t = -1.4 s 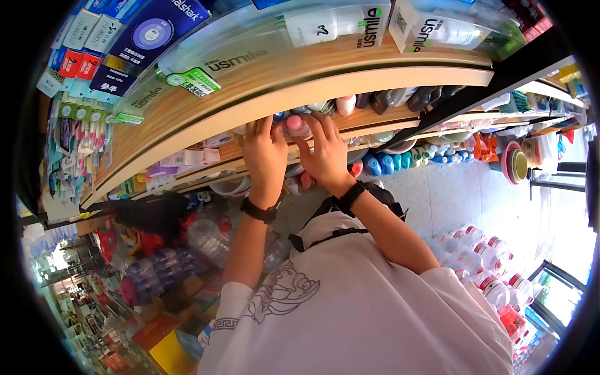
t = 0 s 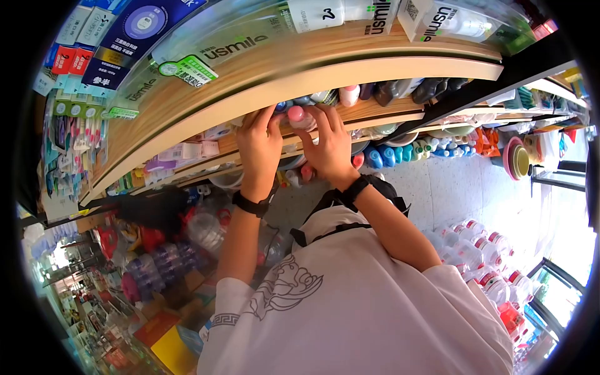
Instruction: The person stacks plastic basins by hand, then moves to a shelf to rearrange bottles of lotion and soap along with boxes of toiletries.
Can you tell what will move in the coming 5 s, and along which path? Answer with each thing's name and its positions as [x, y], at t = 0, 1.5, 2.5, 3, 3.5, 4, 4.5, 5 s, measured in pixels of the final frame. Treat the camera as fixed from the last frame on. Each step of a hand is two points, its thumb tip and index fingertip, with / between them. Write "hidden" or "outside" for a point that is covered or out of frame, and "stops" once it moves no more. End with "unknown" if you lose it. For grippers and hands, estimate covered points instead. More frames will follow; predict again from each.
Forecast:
small white bottle with pink cap: [300, 117] [301, 118] [301, 116] [300, 118] [301, 118] [325, 114] [340, 106] [341, 106]
left hand: [273, 113]/[276, 93] [281, 123]/[278, 98] [307, 122]/[296, 102] [268, 135]/[235, 134] stops
right hand: [299, 128]/[307, 106] [308, 130]/[316, 109] [319, 129]/[318, 111] [297, 129]/[313, 107] [298, 127]/[314, 106] [322, 123]/[340, 103] [334, 118]/[353, 101] [335, 116]/[353, 99]

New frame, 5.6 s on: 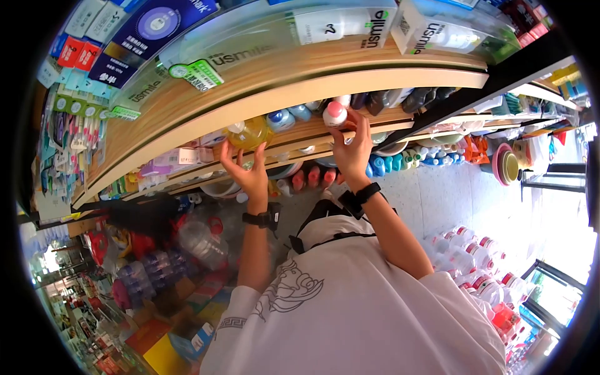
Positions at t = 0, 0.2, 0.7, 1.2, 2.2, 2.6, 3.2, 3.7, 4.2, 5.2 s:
left hand: [261, 142]/[228, 137] [262, 143]/[229, 137] [261, 143]/[228, 137] [313, 176]/[308, 165] [390, 118]/[386, 109] [394, 116]/[392, 104] [400, 116]/[395, 103] [395, 124]/[397, 110] [400, 137]/[403, 127] [349, 157]/[353, 144]
right hand: [336, 125]/[350, 109] [335, 126]/[349, 109] [344, 129]/[358, 114] [375, 110]/[388, 103] [386, 115]/[391, 106] [372, 122]/[384, 107] [378, 124]/[388, 110] [414, 125]/[422, 114] [411, 115]/[420, 109] [409, 108]/[412, 107]

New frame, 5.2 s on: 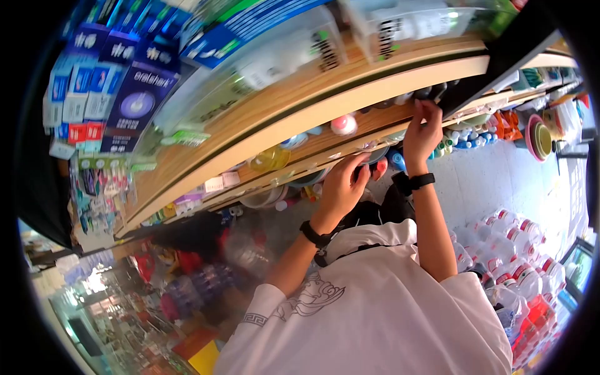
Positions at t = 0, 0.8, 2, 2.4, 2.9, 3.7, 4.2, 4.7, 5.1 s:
white soap box with blue logo: [226, 163] [226, 163] [226, 163] [226, 163] [226, 163] [196, 129] [195, 131] [186, 134] [186, 132]
left hand: [364, 165]/[365, 151] [291, 183]/[289, 176] [209, 199]/[198, 201] [181, 213]/[175, 212] [181, 195]/[156, 189] [171, 192]/[160, 188] stops
right hand: [419, 103]/[422, 102] [420, 128]/[422, 122] [294, 192]/[287, 190] [199, 199]/[186, 196] [197, 182]/[189, 178] [185, 165]/[174, 138] [184, 172]/[168, 140] [173, 176]/[160, 135] [177, 169]/[161, 138]

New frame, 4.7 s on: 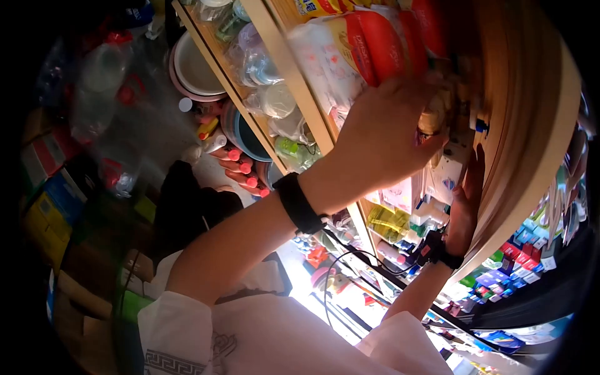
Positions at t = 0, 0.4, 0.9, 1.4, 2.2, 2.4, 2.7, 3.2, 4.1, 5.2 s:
white soap box with blue logo: [451, 169] [452, 167] [449, 171] [453, 172] [466, 167] [460, 163] [444, 172] [445, 178] [458, 150] [456, 164]
left hand: [438, 136]/[443, 78] [436, 138]/[439, 80] [437, 137]/[436, 84] [437, 141]/[435, 84] [436, 142]/[441, 91] [433, 143]/[441, 90] [436, 142]/[438, 89] [431, 143]/[431, 87] [450, 200]/[456, 180] [448, 204]/[454, 184]
right hand: [455, 187]/[478, 144] [449, 179]/[476, 143] [448, 181]/[473, 147] [455, 181]/[477, 155] [478, 176]/[485, 163] [470, 174]/[479, 151] [445, 185]/[472, 149] [471, 176]/[473, 153] [462, 177]/[472, 154] [470, 151]/[473, 131]

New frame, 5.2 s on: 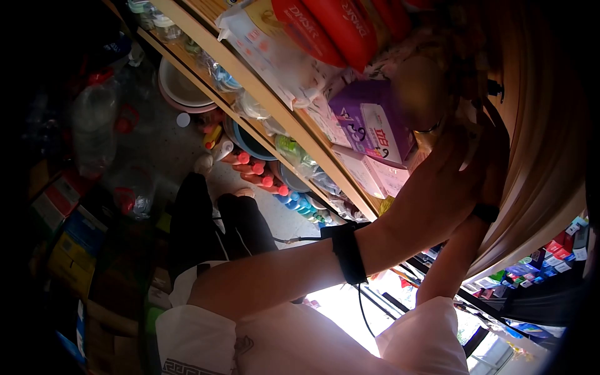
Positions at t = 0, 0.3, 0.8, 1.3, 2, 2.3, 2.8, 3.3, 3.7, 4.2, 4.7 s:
white soap box with blue logo: [471, 139] [472, 138] [471, 138] [471, 140] [469, 140] [471, 140] [471, 139] [472, 139] [472, 136] [463, 151] [456, 164]
left hand: [463, 194]/[470, 168] [462, 195]/[467, 171] [464, 195]/[469, 170] [462, 195]/[465, 174] [460, 195]/[466, 173] [459, 195]/[464, 174] [459, 192]/[465, 171] [467, 194]/[468, 172] [468, 193]/[474, 171] [468, 202]/[483, 179] [399, 211]/[409, 193]
right hand: [485, 122]/[486, 96] [486, 119]/[475, 95] [475, 121]/[476, 90] [473, 112]/[478, 85] [466, 118]/[475, 89] [469, 122]/[477, 91] [475, 122]/[474, 93] [468, 120]/[472, 93] [472, 115]/[473, 93] [468, 130]/[466, 108] [482, 127]/[479, 114]

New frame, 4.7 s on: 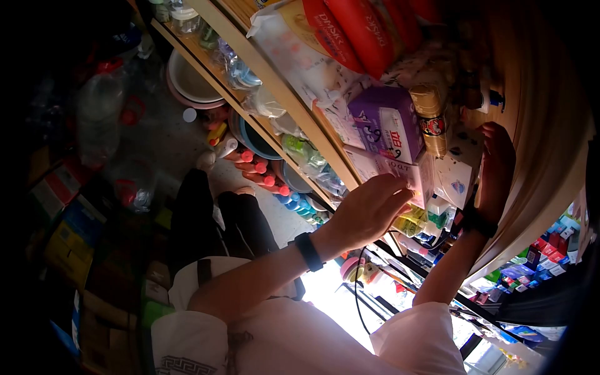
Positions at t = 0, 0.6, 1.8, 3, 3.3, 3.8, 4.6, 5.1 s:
white soap box with blue logo: [457, 169] [460, 162] [471, 152] [479, 134] [477, 123] [479, 120] [481, 137] [465, 134]
left hand: [404, 211]/[415, 193] [403, 195]/[415, 178] [409, 187]/[419, 164] stops
right hand: [483, 135]/[481, 123] [448, 190]/[481, 141] [463, 174]/[491, 137] [478, 143]/[501, 119] [480, 130]/[499, 102] [481, 126]/[498, 107] [465, 134]/[486, 121] [457, 140]/[478, 120]

